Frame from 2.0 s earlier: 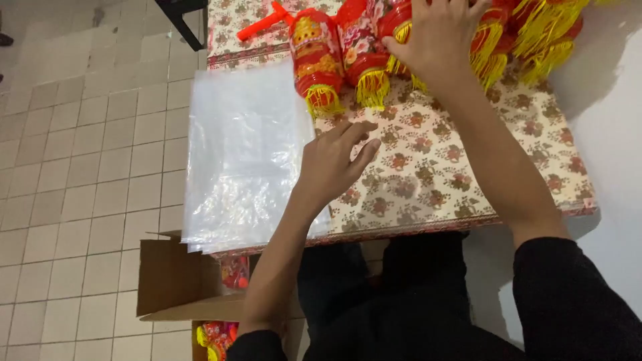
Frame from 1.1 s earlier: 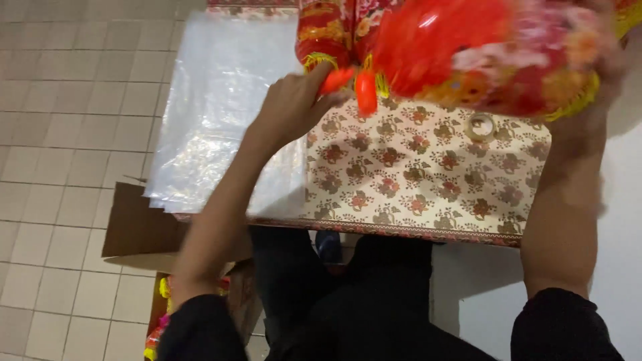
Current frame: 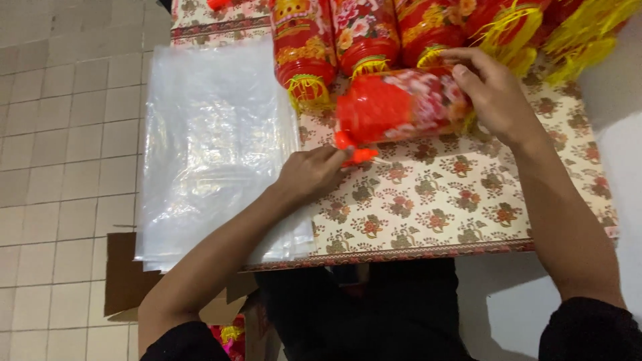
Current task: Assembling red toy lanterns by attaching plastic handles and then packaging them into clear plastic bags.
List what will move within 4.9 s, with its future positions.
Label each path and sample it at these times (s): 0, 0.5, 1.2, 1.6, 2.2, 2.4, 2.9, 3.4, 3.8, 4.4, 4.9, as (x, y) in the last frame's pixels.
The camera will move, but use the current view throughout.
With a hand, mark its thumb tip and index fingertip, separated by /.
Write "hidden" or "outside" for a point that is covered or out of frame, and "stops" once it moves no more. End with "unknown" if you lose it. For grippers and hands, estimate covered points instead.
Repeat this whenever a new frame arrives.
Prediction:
red floral toy lantern: (404, 104) (422, 104) stops
red plastic handle stick: (355, 156) (362, 162) (349, 162) (340, 154) (342, 155) (336, 161) (335, 159) (335, 146) (303, 147) (314, 159) (322, 144)
round red plastic handle cap: (344, 140) (354, 142) (357, 148) (357, 148) (358, 149) (358, 149) (358, 149) (360, 150) (361, 156) (357, 150) (357, 150)
left hand: (348, 164)/(347, 156) (352, 173)/(362, 158) (344, 163)/(342, 156) (347, 162)/(345, 146) (346, 166)/(344, 147) (346, 171)/(343, 148) (345, 168)/(337, 143) (315, 127)/(327, 137) (297, 119)/(299, 140) (305, 124)/(299, 117) (334, 153)/(329, 136)
right hand: (456, 67)/(444, 55) (364, 170)/(370, 147) (361, 170)/(364, 153) (361, 164)/(366, 148) (365, 153)/(377, 152) (366, 152)/(375, 157) (370, 149)/(376, 157) (369, 153)/(381, 166) (371, 165)/(381, 175) (348, 189)/(353, 162) (347, 189)/(365, 171)

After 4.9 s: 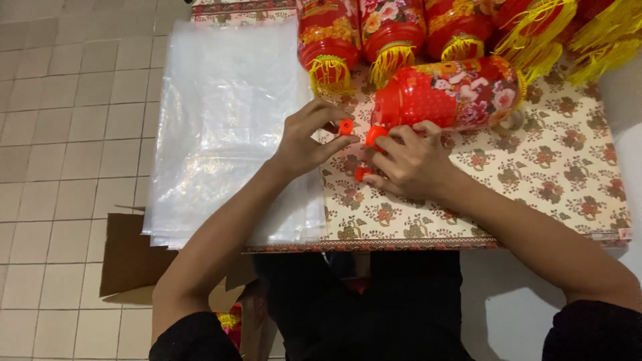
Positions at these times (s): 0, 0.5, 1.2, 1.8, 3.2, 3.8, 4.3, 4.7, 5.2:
red plastic handle stick: (345, 127) (350, 135) (350, 127) (371, 130) (359, 140) (359, 126) (358, 135) (360, 132) (350, 133)
left hand: (356, 137)/(352, 119) (359, 140)/(357, 115) (341, 121)/(337, 101) (351, 147)/(334, 143) (351, 143)/(355, 132) (337, 129)/(351, 114) (339, 132)/(355, 127) (341, 130)/(357, 126) (355, 145)/(353, 112)
right hand: (365, 176)/(383, 159) (387, 149)/(390, 149) (375, 154)/(377, 132) (407, 145)/(422, 119) (388, 148)/(390, 135) (394, 133)/(397, 122) (393, 135)/(396, 128) (393, 140)/(393, 131) (394, 145)/(393, 135)

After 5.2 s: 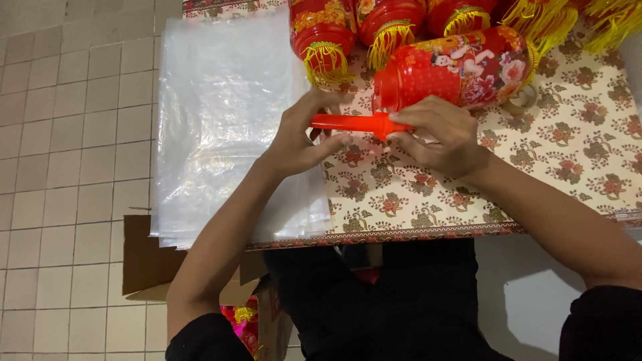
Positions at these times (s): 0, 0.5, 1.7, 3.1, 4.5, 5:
red floral toy lantern: (454, 72) (454, 72) (454, 72) (454, 72) (466, 71) (467, 72)
red plastic handle stick: (347, 123) (350, 130) (354, 139) (360, 145) (289, 196) (289, 196)
round red plastic handle cap: (384, 125) (385, 127) (384, 131) (389, 124) (382, 145) (376, 134)
left hand: (352, 136)/(349, 101) (356, 141)/(348, 120) (367, 150)/(359, 123) (372, 150)/(380, 132) (361, 139)/(367, 139) (353, 127)/(362, 126)
right hand: (395, 133)/(393, 123) (394, 134)/(394, 122) (383, 147)/(387, 139) (392, 139)/(384, 140) (396, 143)/(373, 126) (381, 158)/(377, 103)

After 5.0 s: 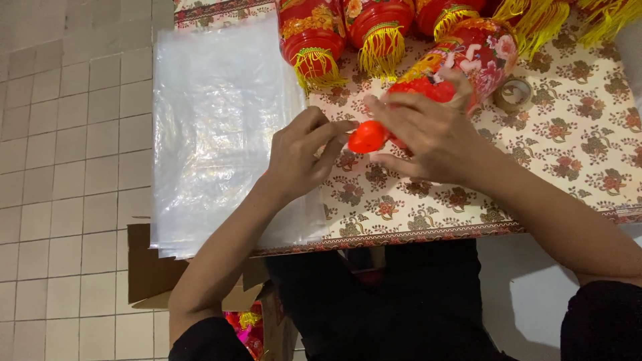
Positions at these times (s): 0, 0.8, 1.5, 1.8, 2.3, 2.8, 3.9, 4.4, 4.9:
red floral toy lantern: (454, 72) (454, 73) (452, 77) (452, 81) (435, 92) (421, 98) (420, 106) (421, 111) (419, 111)
round red plastic handle cap: (367, 137) (355, 132) (356, 137) (351, 139) (332, 134) (318, 134) (311, 138) (314, 143) (310, 134)
left hand: (343, 132)/(353, 130) (359, 147)/(359, 121) (358, 151)/(354, 127) (356, 153)/(349, 127) (333, 147)/(329, 128) (342, 125)/(341, 117) (344, 129)/(338, 124) (342, 130)/(340, 125) (339, 126)/(336, 120)
right hand: (373, 161)/(367, 107) (380, 140)/(386, 138) (380, 138)/(383, 137) (377, 140)/(380, 130) (402, 155)/(389, 78) (384, 162)/(396, 81) (374, 165)/(395, 96) (373, 169)/(393, 98) (364, 170)/(389, 99)

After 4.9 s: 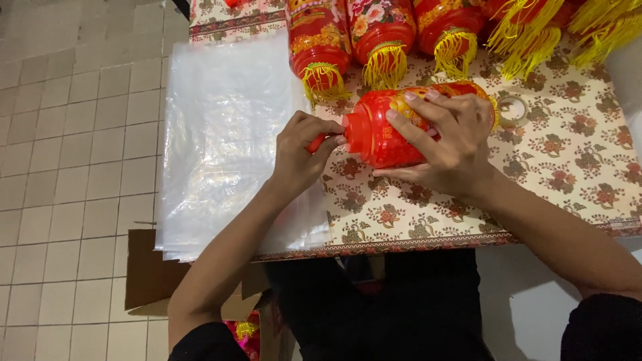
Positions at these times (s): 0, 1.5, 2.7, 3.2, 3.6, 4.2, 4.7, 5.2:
red floral toy lantern: (419, 124) (417, 119) (412, 121) (411, 92) (399, 95) (390, 108) (381, 109) (377, 107)
left hand: (344, 136)/(341, 131) (341, 138)/(342, 131) (339, 129)/(335, 133) (339, 128)/(341, 116) (354, 170)/(337, 82) (355, 170)/(344, 99) (341, 162)/(335, 98) (342, 157)/(334, 100)
right hand: (366, 178)/(392, 112) (370, 171)/(397, 113) (363, 165)/(392, 112) (370, 139)/(398, 89) (368, 146)/(356, 149) (472, 74)/(482, 28) (456, 73)/(450, 69) (454, 77)/(444, 62)

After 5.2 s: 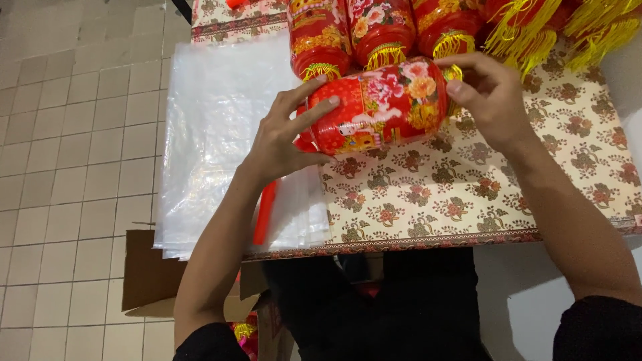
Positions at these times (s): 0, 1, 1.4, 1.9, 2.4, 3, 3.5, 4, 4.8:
red floral toy lantern: (375, 108) (379, 136) (384, 136) (385, 129) (380, 131) (379, 131) (388, 127) (380, 128) (377, 128)
left hand: (341, 157)/(333, 100) (354, 175)/(353, 110) (353, 174)/(354, 115) (345, 194)/(333, 92) (351, 174)/(331, 103) (352, 177)/(332, 103) (354, 172)/(345, 120) (350, 173)/(340, 105) (348, 161)/(337, 116)
right hand: (451, 79)/(441, 65) (404, 163)/(409, 99) (406, 151)/(408, 108) (411, 155)/(417, 114) (398, 160)/(405, 134) (406, 153)/(412, 136) (407, 165)/(409, 91) (398, 168)/(404, 102) (392, 171)/(399, 113)

